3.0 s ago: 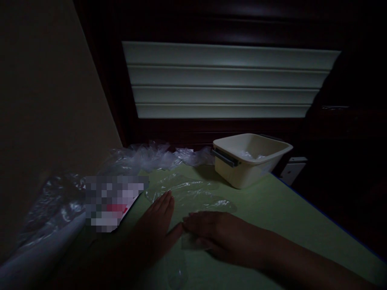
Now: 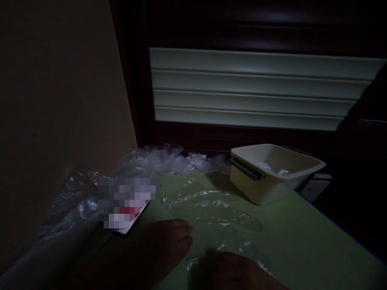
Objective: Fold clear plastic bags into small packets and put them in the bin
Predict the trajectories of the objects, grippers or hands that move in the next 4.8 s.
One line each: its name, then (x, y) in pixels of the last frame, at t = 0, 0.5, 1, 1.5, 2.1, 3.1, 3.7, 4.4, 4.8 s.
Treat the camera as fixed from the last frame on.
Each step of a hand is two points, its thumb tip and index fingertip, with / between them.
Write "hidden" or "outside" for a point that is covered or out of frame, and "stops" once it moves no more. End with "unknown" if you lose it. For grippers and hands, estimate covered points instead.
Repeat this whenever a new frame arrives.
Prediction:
clear plastic glove-shaped bag: (207, 227) (205, 221) (205, 219) (203, 219) (200, 216) (205, 221) (207, 222) (206, 218) (205, 216)
left hand: (185, 246)/(190, 253) (186, 249)/(190, 256) (188, 242)/(190, 253) (188, 239)/(187, 246) (188, 231)/(187, 235) (194, 254)/(191, 254) (194, 256)/(197, 256) (196, 261)/(195, 263) (199, 265)/(197, 265)
right hand: outside (213, 240)/(217, 253) outside/(198, 241) (213, 230)/(205, 213) (212, 240)/(198, 228) (227, 287)/(213, 236) (247, 280)/(210, 267) (224, 253)/(215, 261) (215, 237)/(204, 221)

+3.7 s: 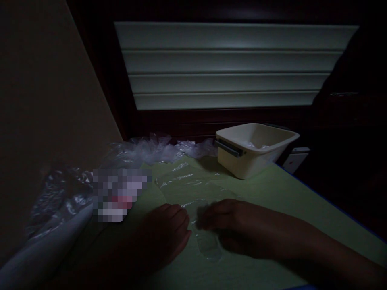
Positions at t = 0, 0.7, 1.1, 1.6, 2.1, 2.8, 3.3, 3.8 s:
left hand: (185, 230)/(188, 229) (188, 233)/(187, 235) (190, 236)/(188, 237) (192, 239)/(193, 235) (191, 237)/(194, 230) (191, 232)/(192, 227) (191, 240)/(192, 235) (190, 238)/(190, 235)
right hand: (229, 239)/(197, 235) (209, 222)/(202, 230) (203, 212)/(193, 200) (203, 210)/(197, 204) (200, 221)/(198, 224) (200, 220)/(197, 222) (202, 220)/(191, 218) (203, 224)/(188, 207)

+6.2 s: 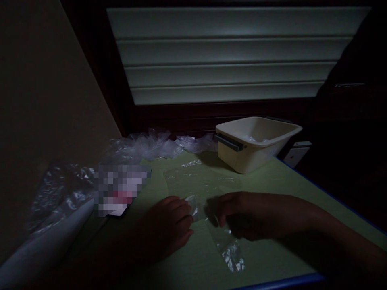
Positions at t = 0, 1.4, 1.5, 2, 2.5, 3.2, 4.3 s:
left hand: (190, 230)/(192, 226) (192, 233)/(199, 223) (192, 236)/(201, 224) (195, 243)/(196, 231) (197, 249)/(201, 230) (197, 252)/(199, 233) (198, 253)/(202, 230)
right hand: (241, 230)/(219, 234) (234, 235)/(221, 247) (234, 240)/(220, 247) (247, 285)/(218, 259) (226, 255)/(221, 263) (224, 240)/(210, 238) (209, 203)/(200, 199)

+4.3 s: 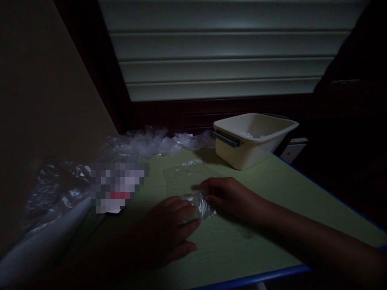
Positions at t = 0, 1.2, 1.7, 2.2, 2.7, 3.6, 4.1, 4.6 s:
left hand: (195, 248)/(199, 225) (195, 244)/(198, 225) (195, 245)/(197, 224) (194, 244)/(200, 223) (195, 243)/(201, 225) (194, 241)/(199, 224) (194, 238)/(198, 224) (190, 234)/(184, 233)
right hand: (207, 199)/(198, 195) (204, 202)/(201, 207) (205, 219)/(193, 204) (204, 218)/(192, 200) (202, 210)/(191, 202) (205, 205)/(195, 200) (205, 205)/(195, 202) (201, 206)/(196, 204)

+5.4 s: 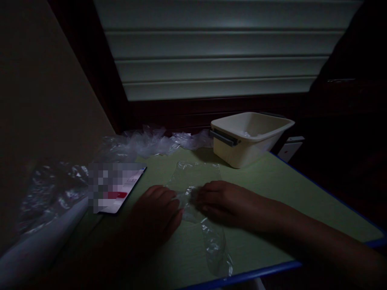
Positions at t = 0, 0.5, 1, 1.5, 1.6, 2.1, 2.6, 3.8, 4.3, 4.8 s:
clear plastic glove-shaped bag: (196, 200) (197, 201) (197, 201) (197, 200) (197, 200) (194, 195) stops
left hand: (179, 208)/(175, 214) (188, 229)/(187, 233) (189, 231)/(187, 232) (190, 231)/(186, 234) (189, 230)/(187, 234) (188, 231)/(190, 229) (188, 233)/(189, 232) (187, 226)/(188, 223) (185, 222)/(190, 210) (188, 228)/(185, 233)
right hand: (204, 210)/(197, 213) (232, 236)/(211, 239) (230, 241)/(209, 233) (225, 253)/(215, 245) (221, 241)/(215, 244) (213, 214)/(212, 219) (204, 200)/(201, 204) (199, 212)/(196, 214) (205, 213)/(203, 217) (203, 213)/(199, 218)

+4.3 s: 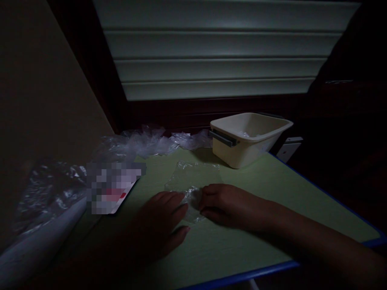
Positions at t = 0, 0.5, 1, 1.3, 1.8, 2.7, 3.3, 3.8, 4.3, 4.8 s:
clear plastic glove-shaped bag: (194, 193) (194, 192) (195, 193) (196, 193) (198, 199) (196, 200) (194, 199) stops
left hand: (184, 223)/(188, 210) (187, 228)/(184, 233) (187, 228)/(187, 229) (186, 229)/(184, 228) (187, 226)/(186, 224) (188, 230)/(185, 230) (189, 239)/(199, 224) (188, 241)/(191, 236) (188, 242)/(191, 235) unknown
right hand: (204, 213)/(202, 217) (202, 213)/(198, 218) (210, 195)/(207, 200) (208, 197)/(206, 202) (208, 205)/(202, 213) (228, 239)/(215, 232) (224, 243)/(222, 248) (220, 234)/(217, 243) (222, 230)/(212, 234) (218, 228)/(216, 237)

